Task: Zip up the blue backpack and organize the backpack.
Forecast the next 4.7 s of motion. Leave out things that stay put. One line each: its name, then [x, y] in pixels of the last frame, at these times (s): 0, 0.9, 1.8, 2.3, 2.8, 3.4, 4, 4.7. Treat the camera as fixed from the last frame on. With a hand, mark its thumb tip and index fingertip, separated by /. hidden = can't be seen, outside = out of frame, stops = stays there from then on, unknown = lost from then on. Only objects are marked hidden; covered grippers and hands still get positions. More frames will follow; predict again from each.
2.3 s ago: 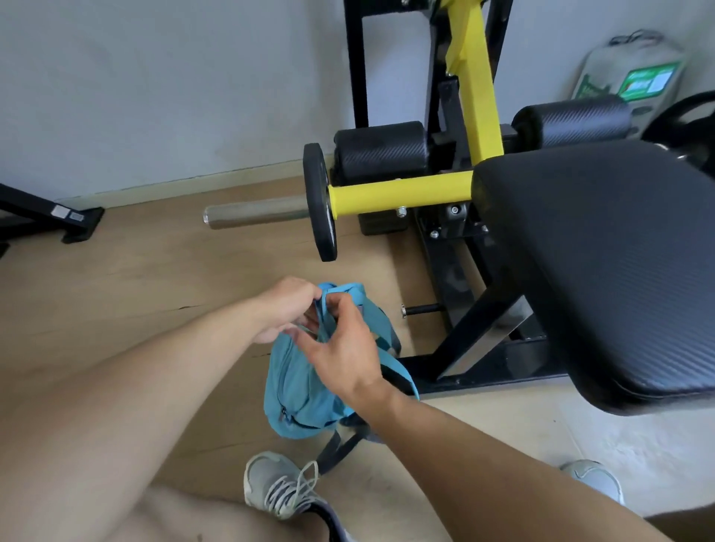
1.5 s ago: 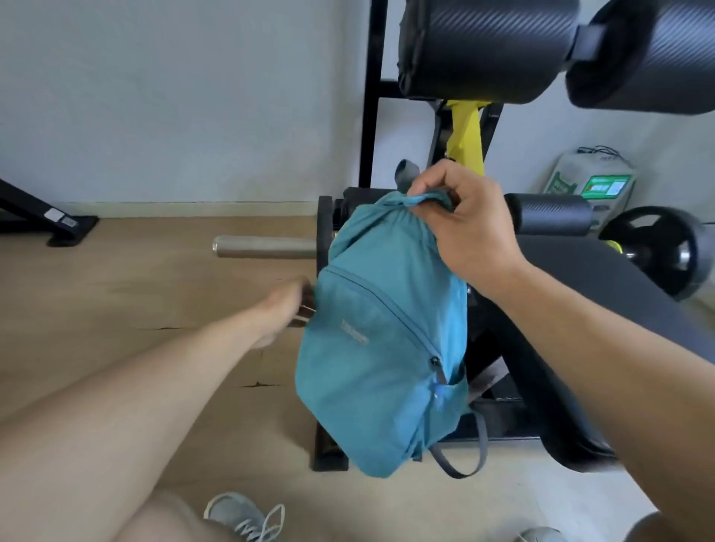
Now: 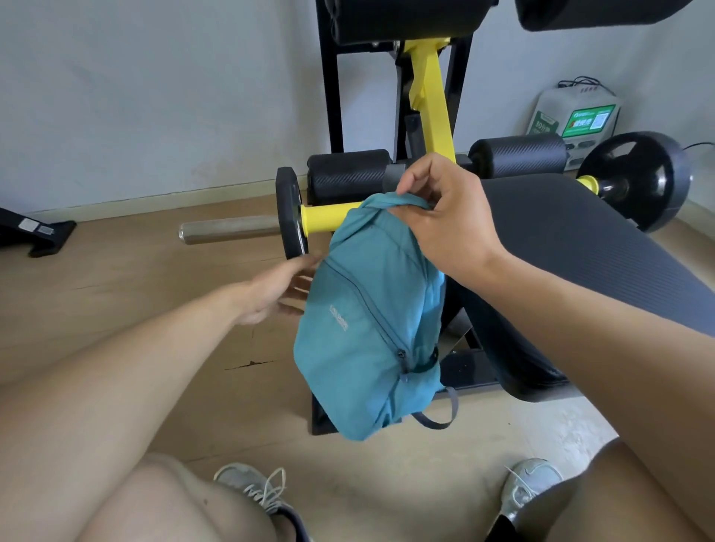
blue backpack: [371, 318] [366, 344] [364, 349] [367, 347] [356, 344] [330, 303] [325, 320] [334, 333]
left hand: [328, 254]/[329, 284] [321, 311]/[339, 317] [302, 325]/[306, 333] [289, 305]/[304, 319] [265, 315]/[290, 306] [302, 287]/[291, 294] [315, 284]/[296, 300] [290, 292]/[297, 282]
right hand: [398, 205]/[403, 194] [374, 226]/[371, 213] [380, 235]/[381, 220] [410, 229]/[408, 216] [393, 228]/[388, 215] [439, 226]/[404, 201] [351, 237]/[349, 225] [290, 316]/[299, 290]

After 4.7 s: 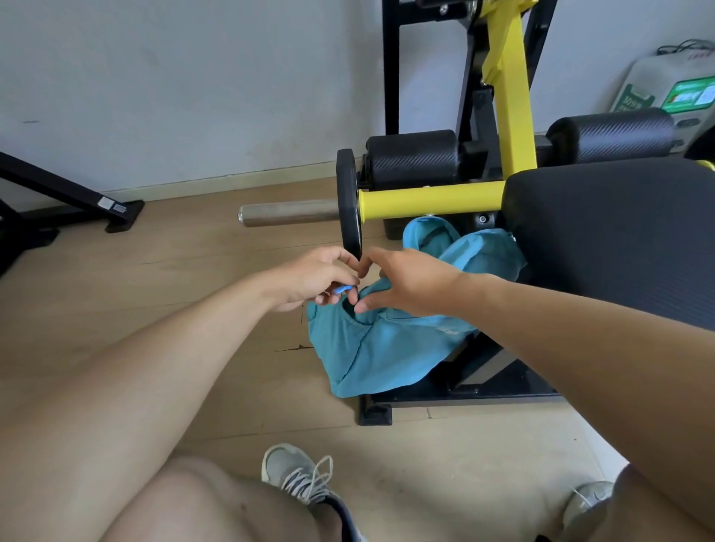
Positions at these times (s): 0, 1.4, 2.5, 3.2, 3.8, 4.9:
blue backpack: [397, 330] [387, 320] [363, 314] [368, 285] [374, 295] [374, 331]
left hand: [352, 283]/[359, 273] [331, 315]/[322, 307] [353, 271]/[349, 235] [341, 175]/[329, 195] [361, 174]/[354, 185] [360, 265]/[347, 280]
right hand: [353, 309]/[362, 281] [391, 229]/[400, 241] [415, 186]/[414, 205] [437, 235]/[436, 247] [468, 287]/[465, 288] [407, 257]/[409, 243]

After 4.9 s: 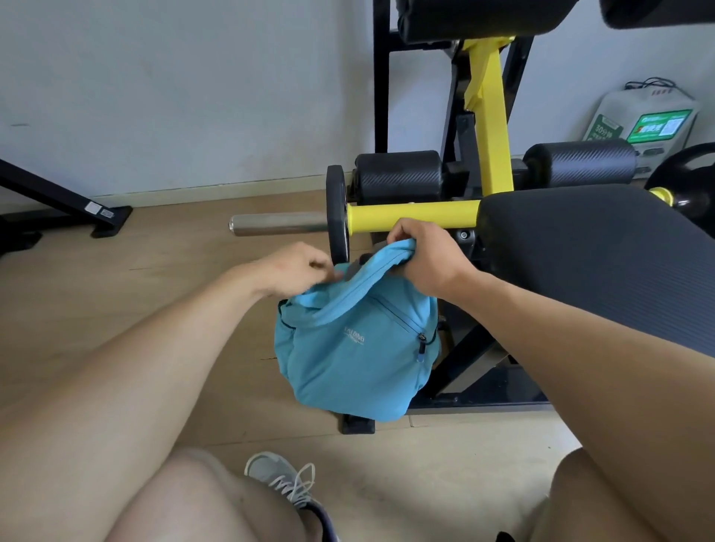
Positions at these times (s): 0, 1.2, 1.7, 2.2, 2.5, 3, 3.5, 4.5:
blue backpack: [357, 338] [341, 259] [371, 303] [353, 300] [345, 304] [341, 292] [318, 283] [351, 301]
left hand: [346, 275]/[333, 288] [331, 210]/[295, 179] [330, 237]/[309, 232] [303, 233]/[278, 228] [304, 242]/[292, 228] [301, 229]/[285, 211] [271, 239]/[260, 216] [305, 255]/[305, 233]
right hand: [390, 268]/[392, 255] [374, 180]/[390, 175] [390, 228]/[404, 215] [384, 241]/[396, 233] [409, 233]/[405, 234] [382, 259]/[398, 222] [370, 257]/[371, 258] [395, 265]/[401, 264]

